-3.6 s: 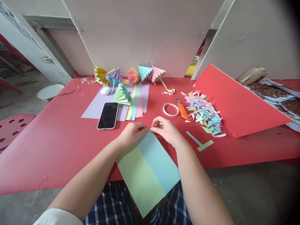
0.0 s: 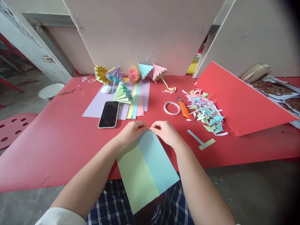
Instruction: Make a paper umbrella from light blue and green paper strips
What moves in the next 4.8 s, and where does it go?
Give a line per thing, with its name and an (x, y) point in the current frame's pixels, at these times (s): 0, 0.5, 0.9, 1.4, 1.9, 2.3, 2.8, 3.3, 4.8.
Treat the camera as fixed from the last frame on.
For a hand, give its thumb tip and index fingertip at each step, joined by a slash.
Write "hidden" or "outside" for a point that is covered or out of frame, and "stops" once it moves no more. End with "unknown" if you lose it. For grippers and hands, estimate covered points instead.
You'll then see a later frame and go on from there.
light blue and green paper sheet: (146, 169) (147, 169) (146, 171) (149, 175) (146, 176) (149, 177) (148, 178) (150, 179) (152, 179)
left hand: (148, 128)/(148, 132) (148, 128)/(149, 131) (149, 129)/(148, 133) (146, 137)/(146, 137) (145, 139)/(146, 139) (144, 142)/(148, 142) (147, 144)/(148, 142) (146, 145)/(148, 144) (145, 148)/(146, 146)
right hand: (151, 128)/(151, 132) (151, 129)/(150, 132) (153, 130)/(153, 134) (150, 137)/(150, 136) (150, 140)/(149, 139) (150, 143)/(149, 140) (150, 144)/(149, 142) (150, 146)/(148, 143) (148, 150)/(148, 145)

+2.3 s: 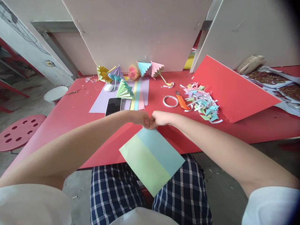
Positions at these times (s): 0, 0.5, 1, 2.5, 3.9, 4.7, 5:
light blue and green paper sheet: (152, 159) (152, 159) (153, 159) (155, 159) (156, 158) (157, 158) (159, 158)
left hand: (146, 130)/(150, 130) (149, 131)/(150, 130) (148, 132)/(150, 132) (147, 135)/(148, 134) (149, 137)/(149, 134) (149, 136)/(151, 135) (148, 137)/(148, 136)
right hand: (151, 130)/(151, 129) (152, 131)/(151, 130) (152, 133)/(150, 131) (150, 136)/(150, 133) (153, 135)/(151, 134) (153, 136)/(152, 133) (155, 136)/(155, 133)

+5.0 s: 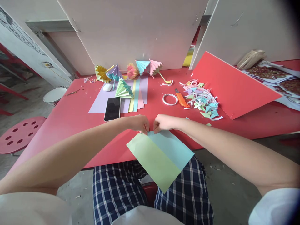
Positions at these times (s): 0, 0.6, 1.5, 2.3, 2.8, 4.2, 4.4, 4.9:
light blue and green paper sheet: (160, 156) (158, 157) (159, 155) (157, 156) (157, 156) (156, 158) stops
right hand: (155, 134)/(155, 132) (154, 136)/(154, 133) (155, 136)/(156, 132) (156, 136)/(156, 135) (155, 137)/(154, 134) (154, 138)/(155, 138) (154, 139)/(154, 136) (154, 140)/(155, 139)

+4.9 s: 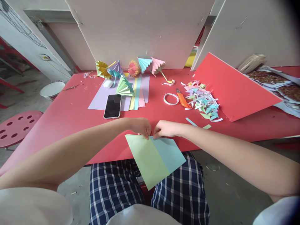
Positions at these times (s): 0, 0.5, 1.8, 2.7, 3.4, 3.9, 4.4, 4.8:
light blue and green paper sheet: (154, 158) (157, 158) (157, 159) (158, 154) stops
left hand: (149, 140)/(149, 138) (149, 141)/(149, 140) (147, 141)/(149, 139) (150, 143)/(150, 139) (150, 140)/(151, 138) (151, 139)/(152, 140) (151, 143)/(151, 141) (150, 142)/(152, 144)

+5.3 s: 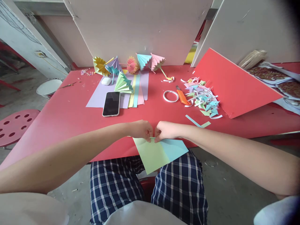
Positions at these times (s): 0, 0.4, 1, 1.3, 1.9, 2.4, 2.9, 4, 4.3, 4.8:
light blue and green paper sheet: (157, 152) (156, 149) (159, 139) (157, 136) (154, 130) (157, 127) (156, 132) (144, 126) (143, 129) (146, 128)
left hand: (150, 142)/(152, 140) (151, 142)/(151, 141) (154, 138)/(158, 136) (156, 145)/(161, 140) (158, 148)/(161, 140) (160, 155)/(160, 141) (149, 153)/(156, 147) (135, 125)/(139, 128) (146, 141)/(142, 146) (146, 116)/(146, 109)
right hand: (155, 143)/(158, 140) (154, 146)/(157, 141) (158, 131)/(158, 129) (161, 126)/(160, 124) (155, 124)/(154, 115) (152, 99)/(155, 90) (160, 92)/(156, 89) (149, 122)/(152, 124) (152, 119)/(156, 122) (152, 123)/(154, 125)

